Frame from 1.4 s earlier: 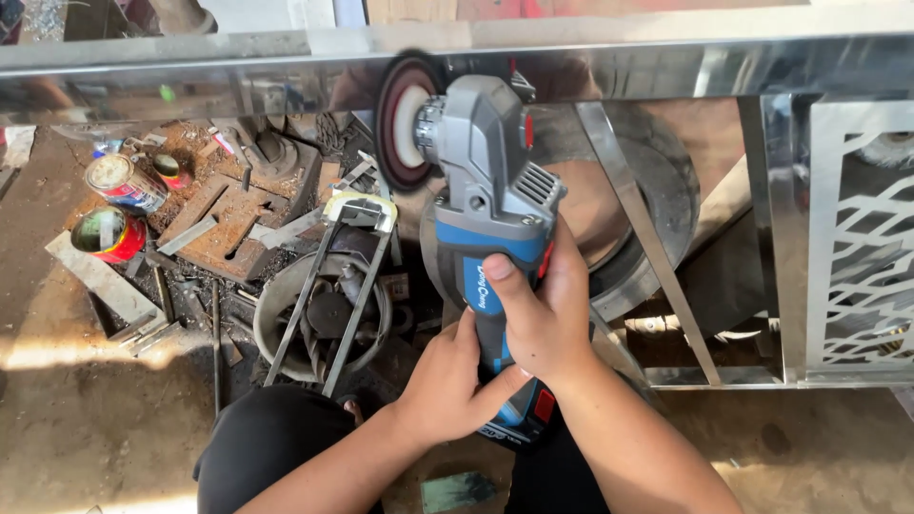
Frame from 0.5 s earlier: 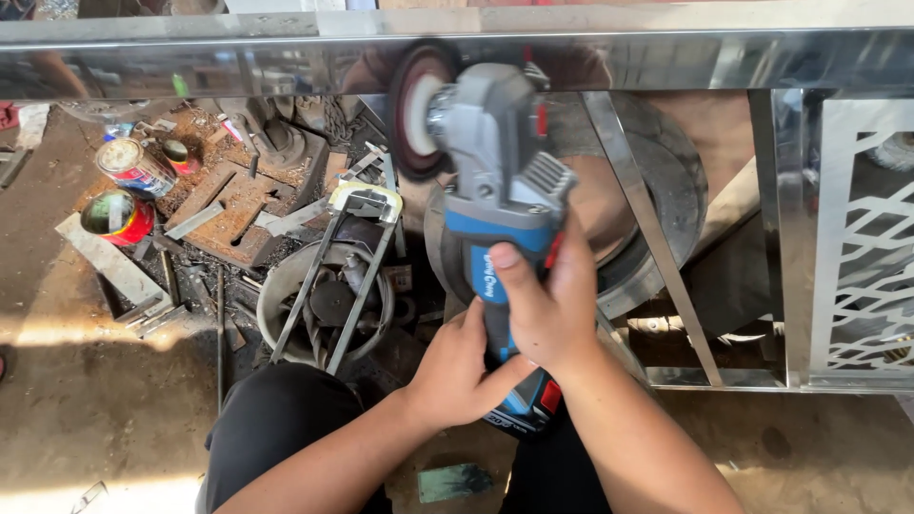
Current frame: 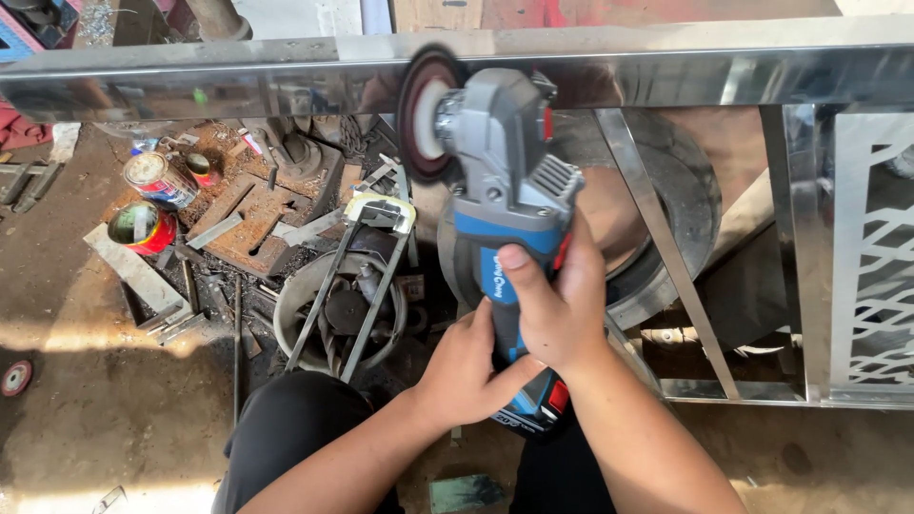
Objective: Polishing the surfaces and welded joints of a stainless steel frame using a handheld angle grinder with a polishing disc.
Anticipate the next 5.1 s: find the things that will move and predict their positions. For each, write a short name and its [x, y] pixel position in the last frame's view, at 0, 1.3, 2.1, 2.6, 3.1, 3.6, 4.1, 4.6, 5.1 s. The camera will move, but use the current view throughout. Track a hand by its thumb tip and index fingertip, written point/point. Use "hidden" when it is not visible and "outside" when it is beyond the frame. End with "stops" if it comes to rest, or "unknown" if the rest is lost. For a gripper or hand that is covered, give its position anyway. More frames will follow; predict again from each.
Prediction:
blue and gray cordless angle grinder: [506, 237] [499, 231] [669, 236] [671, 232] [614, 231] [631, 223] [557, 221] [628, 226] [550, 228]
left hand: [544, 359]/[513, 299] [535, 352]/[507, 293] [642, 364]/[604, 309] [638, 362]/[600, 307] [610, 355]/[570, 305] [603, 351]/[567, 298] [549, 340]/[515, 290] [570, 352]/[539, 286] [548, 346]/[514, 296]
right hand: [512, 248]/[523, 202] [509, 237]/[513, 195] [680, 244]/[668, 217] [674, 240]/[665, 214] [634, 241]/[636, 206] [639, 233]/[636, 196] [560, 226]/[572, 188] [615, 243]/[606, 197] [551, 238]/[567, 196]

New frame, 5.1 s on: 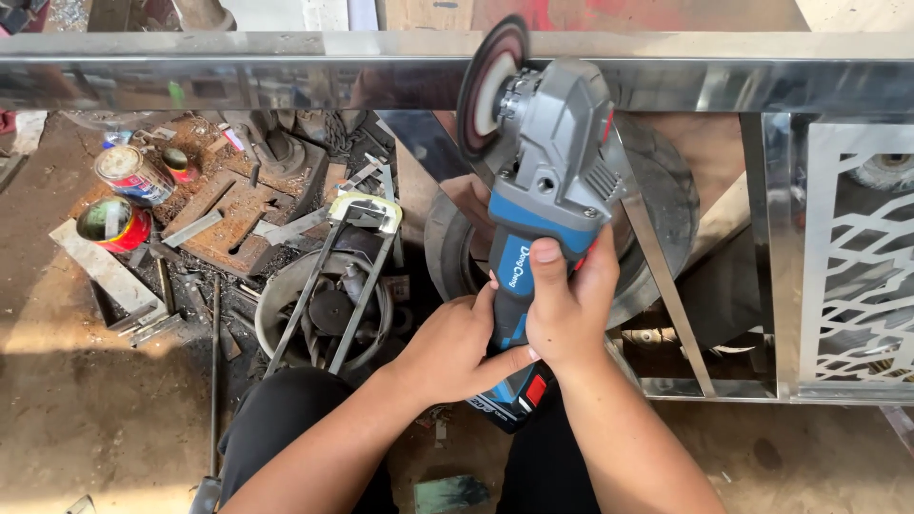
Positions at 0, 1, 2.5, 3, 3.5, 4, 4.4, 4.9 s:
blue and gray cordless angle grinder: [541, 231] [541, 225] [522, 230] [567, 232] [485, 231] [537, 230] [558, 230] [464, 236]
left hand: [538, 348]/[504, 298] [534, 341]/[497, 291] [526, 348]/[490, 294] [556, 353]/[521, 299] [515, 340]/[483, 296] [539, 345]/[508, 296] [547, 347]/[514, 298] [508, 339]/[477, 311]
right hand: [543, 241]/[559, 200] [541, 235]/[560, 187] [516, 242]/[535, 193] [571, 243]/[582, 200] [488, 235]/[506, 189] [530, 241]/[550, 195] [552, 241]/[567, 197] [469, 243]/[487, 195]

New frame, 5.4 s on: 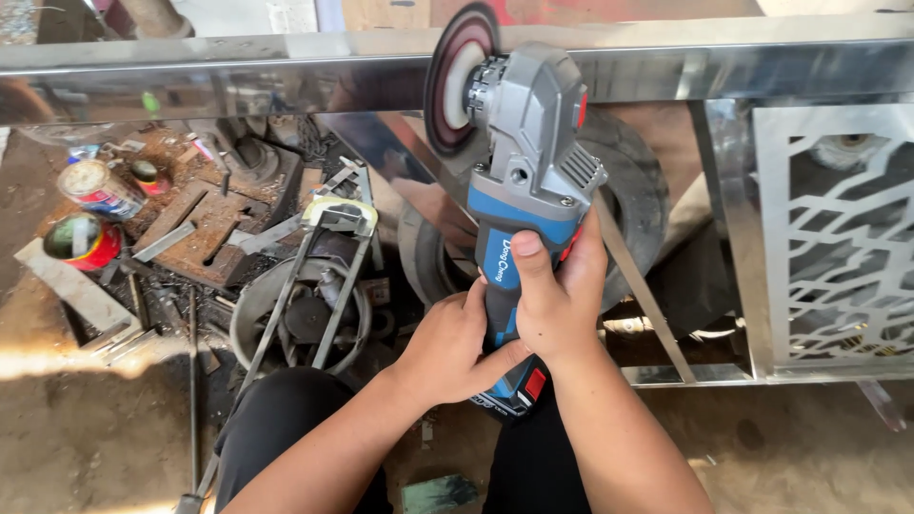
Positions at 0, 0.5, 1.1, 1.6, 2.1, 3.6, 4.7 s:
blue and gray cordless angle grinder: [520, 223] [634, 217] [703, 214] [698, 211] [671, 206] [659, 211] [599, 226]
left hand: [535, 339]/[500, 298] [604, 338]/[568, 290] [604, 348]/[586, 275] [560, 350]/[532, 263] [556, 350]/[528, 269] [578, 350]/[576, 322] [540, 312]/[571, 326]
right hand: [523, 233]/[540, 188] [636, 228]/[629, 193] [739, 233]/[667, 203] [735, 235]/[667, 197] [713, 231]/[625, 196] [617, 254]/[670, 201] [553, 265]/[648, 191]

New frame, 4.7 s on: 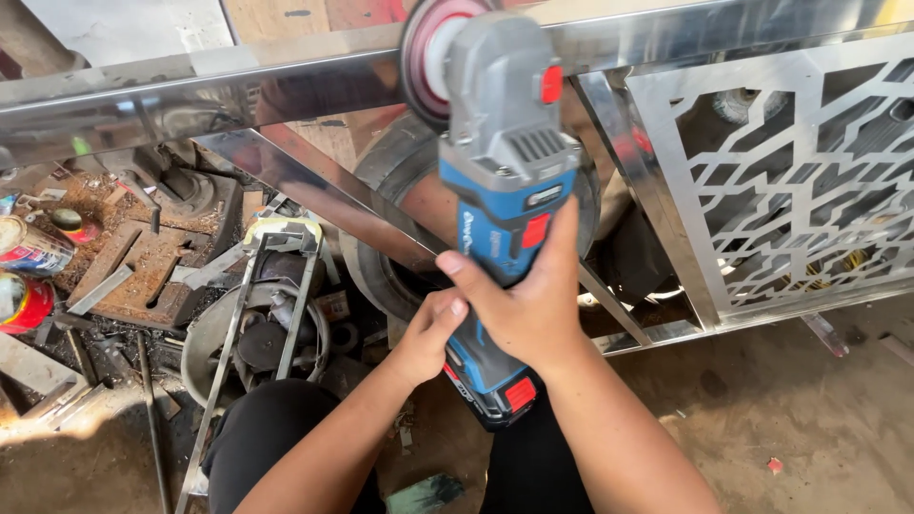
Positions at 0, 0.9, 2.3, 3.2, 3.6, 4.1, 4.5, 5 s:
blue and gray cordless angle grinder: [503, 210] [495, 202] [549, 183] [526, 188] [421, 220] [354, 234] [428, 209] [540, 189]
left hand: [467, 301]/[502, 309] [436, 279]/[471, 290] [451, 255]/[483, 267] [457, 270]/[475, 271] [410, 292]/[430, 312] [366, 285]/[396, 303] [416, 278]/[437, 301] [472, 264]/[498, 284]
right hand: [457, 255]/[532, 170] [454, 230]/[510, 171] [487, 210]/[534, 170] [463, 219]/[509, 176] [371, 254]/[433, 185] [316, 261]/[360, 182] [383, 237]/[441, 171] [487, 214]/[539, 166]

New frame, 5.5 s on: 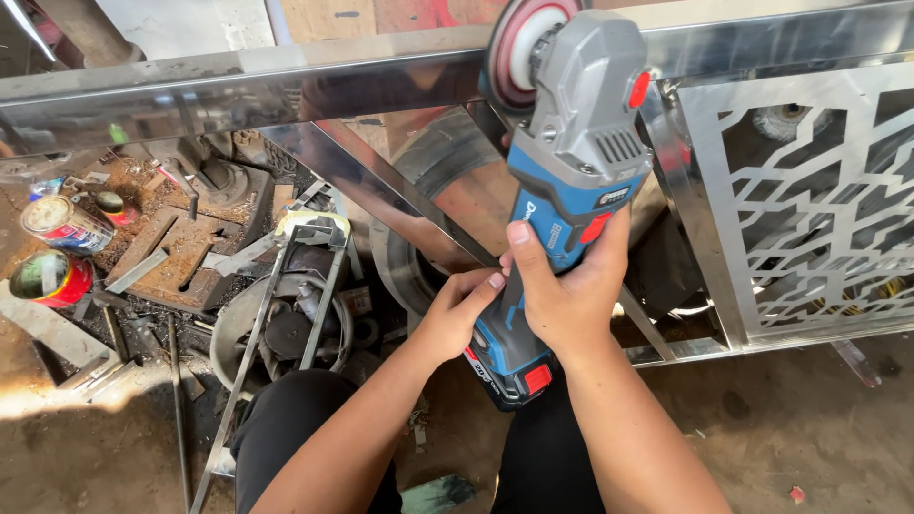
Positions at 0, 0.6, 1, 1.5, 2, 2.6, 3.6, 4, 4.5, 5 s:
blue and gray cordless angle grinder: [568, 198] [485, 206] [556, 193] [507, 210] [591, 191] [524, 203] [535, 201] [488, 210] [458, 217] [434, 224]
left hand: [500, 278]/[520, 291] [447, 282]/[478, 298] [472, 272]/[500, 280] [465, 287]/[497, 301] [502, 265]/[529, 299] [469, 283]/[500, 300] [459, 275]/[495, 299] [428, 283]/[465, 305] [398, 292]/[439, 310] [390, 305]/[426, 323]
right hand: [520, 220]/[564, 179] [470, 231]/[491, 188] [569, 224]/[551, 187] [490, 238]/[511, 193] [591, 223]/[582, 192] [517, 226]/[525, 198] [531, 229]/[533, 204] [464, 227]/[484, 179] [430, 244]/[456, 191] [405, 251]/[433, 194]

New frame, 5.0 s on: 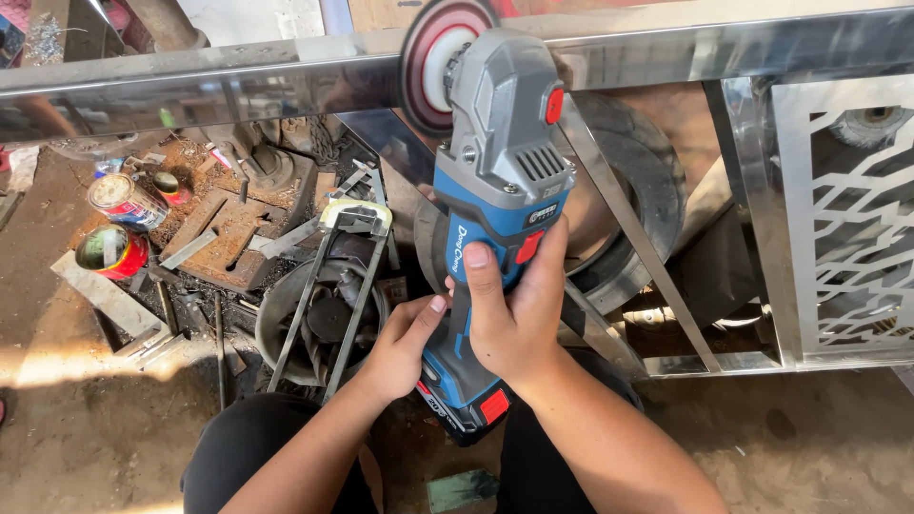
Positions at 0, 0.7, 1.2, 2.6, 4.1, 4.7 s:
blue and gray cordless angle grinder: [497, 217] [460, 227] [455, 233] [526, 220] [678, 207] [544, 235]
left hand: [443, 296]/[476, 316] [431, 305]/[462, 338] [444, 310]/[472, 343] [468, 294]/[505, 314] [551, 286]/[577, 301] [486, 308]/[541, 319]
right hand: [477, 243]/[507, 186] [452, 252]/[484, 189] [441, 265]/[477, 196] [520, 251]/[537, 194] [668, 243]/[682, 199] [551, 256]/[571, 224]

